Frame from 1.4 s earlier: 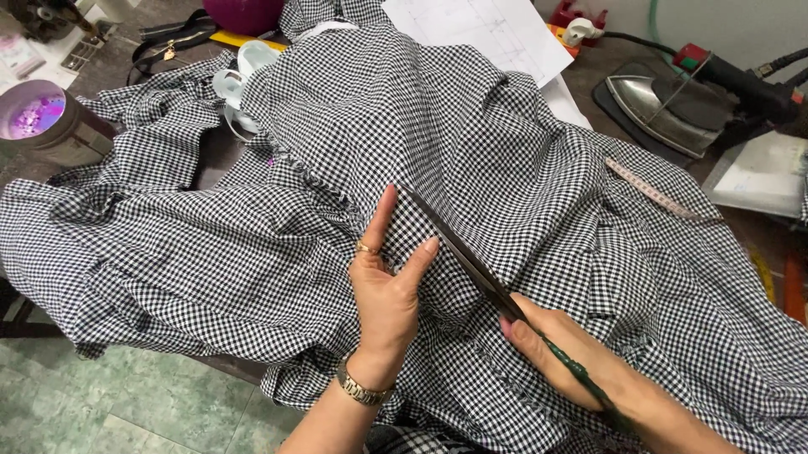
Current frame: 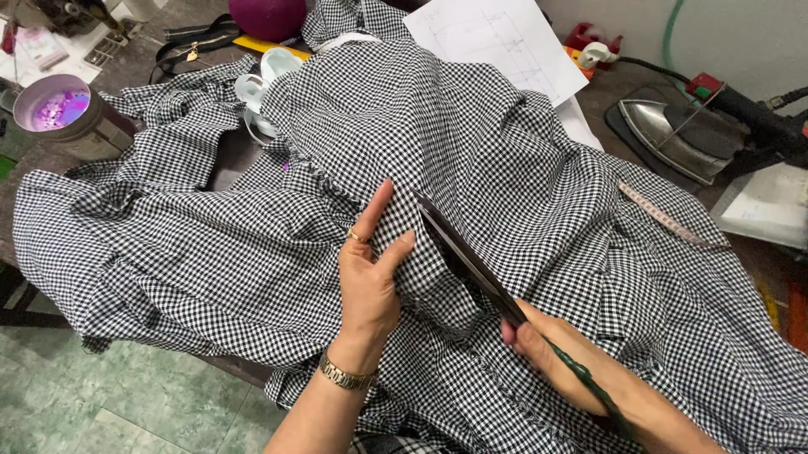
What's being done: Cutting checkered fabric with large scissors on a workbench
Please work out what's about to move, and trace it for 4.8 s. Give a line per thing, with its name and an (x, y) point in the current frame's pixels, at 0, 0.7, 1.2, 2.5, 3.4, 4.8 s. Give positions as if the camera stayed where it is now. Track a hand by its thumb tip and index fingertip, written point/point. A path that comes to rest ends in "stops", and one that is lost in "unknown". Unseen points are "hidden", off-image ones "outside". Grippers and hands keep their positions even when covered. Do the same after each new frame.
large scissors with green handle: (510, 310) (478, 284) (480, 286) (572, 327) (584, 412) (563, 410)
black-and-white checkered fabric: (461, 221) (454, 210) (452, 210) (483, 267) (487, 292) (492, 295)
left hand: (414, 232)/(385, 186) (419, 239)/(370, 189) (418, 242)/(369, 193) (460, 295)/(458, 264) (449, 326)/(433, 285) (471, 347)/(418, 273)
right hand: (515, 327)/(500, 345) (485, 299)/(480, 328) (480, 300)/(488, 333) (528, 369)/(549, 370) outside/(603, 410) (579, 451)/(567, 448)

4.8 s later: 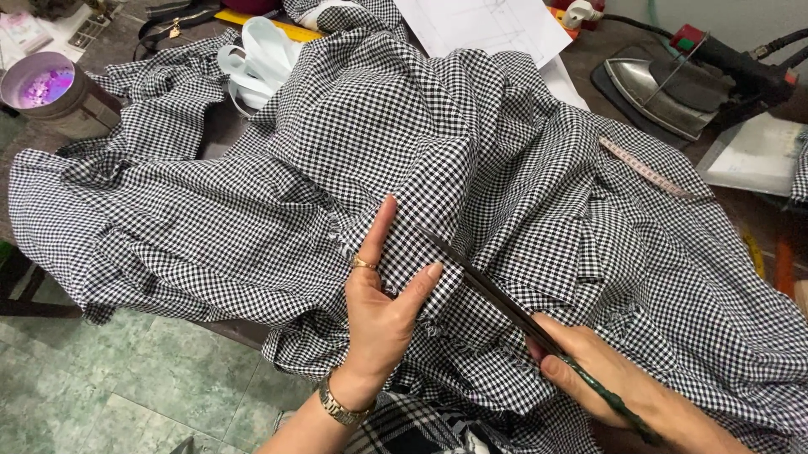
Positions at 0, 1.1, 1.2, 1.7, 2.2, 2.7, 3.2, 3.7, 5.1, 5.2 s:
large scissors with green handle: (533, 332) (524, 329) (522, 327) (499, 309) (495, 305) (496, 303) (494, 305) (472, 284) (472, 301) (465, 294)
black-and-white checkered fabric: (457, 217) (458, 216) (456, 215) (452, 214) (441, 213) (441, 211) (444, 210) (437, 209) (431, 208) (430, 209)
left hand: (438, 266)/(387, 201) (413, 243)/(394, 202) (411, 243)/(383, 199) (416, 256)/(377, 201) (412, 260)/(363, 197) (412, 260)/(366, 197) (396, 245)/(355, 191) (400, 253)/(337, 191) (360, 240)/(309, 181) (362, 245)/(303, 180)
right hand: (544, 361)/(539, 370) (540, 363)/(526, 368) (540, 363)/(523, 364) (520, 343)/(496, 349) (508, 337)/(502, 350) (501, 333)/(496, 342) (515, 340)/(482, 328) (486, 320)/(484, 331) (479, 326)/(467, 328) (475, 321)/(470, 332)

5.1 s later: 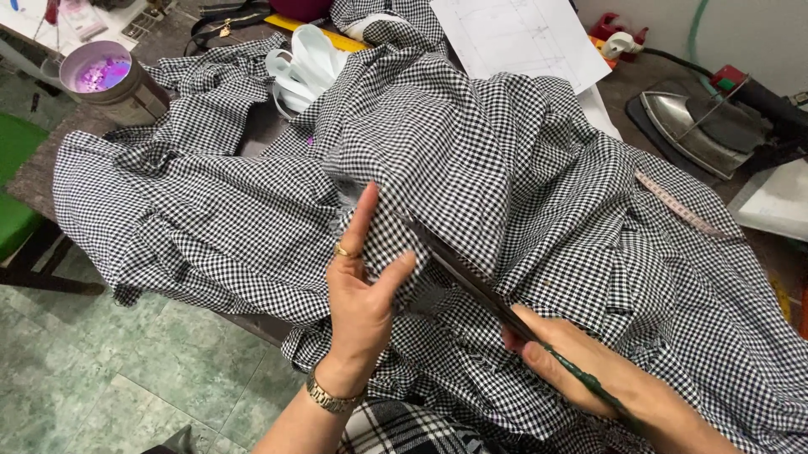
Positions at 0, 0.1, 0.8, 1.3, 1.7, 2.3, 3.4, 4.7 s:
large scissors with green handle: (513, 323) (507, 316) (483, 296) (478, 297) (480, 297) (477, 294) (445, 289) (448, 285)
black-and-white checkered fabric: (486, 230) (485, 230) (477, 229) (472, 225) (470, 222) (470, 222) (464, 223) (459, 223)
left hand: (413, 253)/(368, 192) (415, 258)/(363, 191) (417, 273)/(361, 204) (415, 274)/(351, 206) (414, 272)/(352, 207) (414, 273)/(355, 206) (378, 258)/(323, 203) (340, 231)/(314, 187)
right hand: (523, 350)/(503, 348) (520, 345)/(506, 353) (489, 324)/(485, 337) (486, 323)/(481, 338) (481, 318)/(484, 340) (479, 317)/(444, 309) (451, 306)/(443, 327) (455, 301)/(462, 328)

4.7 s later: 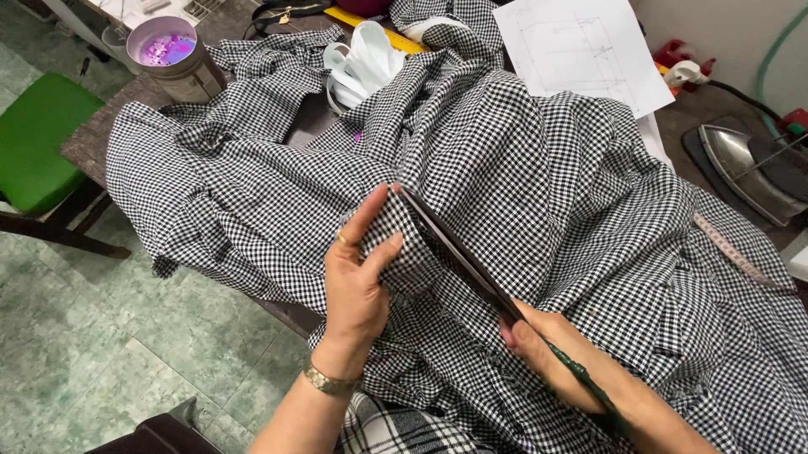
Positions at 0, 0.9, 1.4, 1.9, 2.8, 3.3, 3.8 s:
large scissors with green handle: (502, 305) (469, 293) (447, 278) (446, 278) (435, 267) stops
black-and-white checkered fabric: (528, 245) (519, 236) (512, 233) (507, 227) stops
left hand: (403, 237)/(381, 190) (374, 228)/(338, 169) (382, 239)/(329, 189) (382, 240)/(329, 191) (387, 247)/(337, 197) stops
right hand: (512, 323)/(510, 351) (476, 309)/(464, 333) (453, 293)/(442, 318) (448, 292)/(454, 323) (438, 279)/(442, 313) stops

